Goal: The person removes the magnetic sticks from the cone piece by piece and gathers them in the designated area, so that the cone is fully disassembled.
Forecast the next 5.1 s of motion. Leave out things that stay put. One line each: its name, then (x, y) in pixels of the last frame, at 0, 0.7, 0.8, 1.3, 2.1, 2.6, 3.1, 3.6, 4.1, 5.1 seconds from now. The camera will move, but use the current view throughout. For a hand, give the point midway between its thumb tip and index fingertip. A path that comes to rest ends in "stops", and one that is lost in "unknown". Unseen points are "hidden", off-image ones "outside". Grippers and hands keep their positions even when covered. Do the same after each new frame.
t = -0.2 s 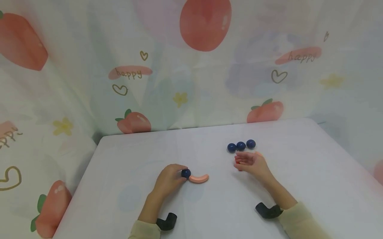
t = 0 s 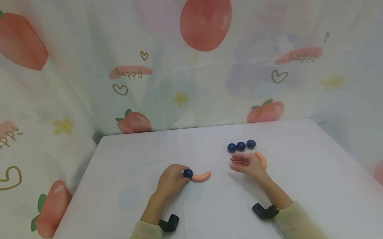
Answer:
dark blue magnetic ball: (188, 173) (195, 175) (196, 175) (197, 177) (202, 182) (202, 184) (205, 173) (213, 159) (222, 150) (224, 148)
curved peach magnetic stick: (202, 177) (208, 173) (209, 173) (209, 174) (208, 173) (210, 173) (230, 164) (258, 160) (271, 160) (269, 158)
left hand: (195, 173) (203, 175) (203, 176) (205, 177) (209, 182) (210, 183) (212, 174) (221, 159) (229, 150) (225, 146)
right hand: (238, 161) (222, 168) (221, 168) (218, 167) (215, 165) (216, 164) (234, 156) (262, 149) (273, 153) (279, 148)

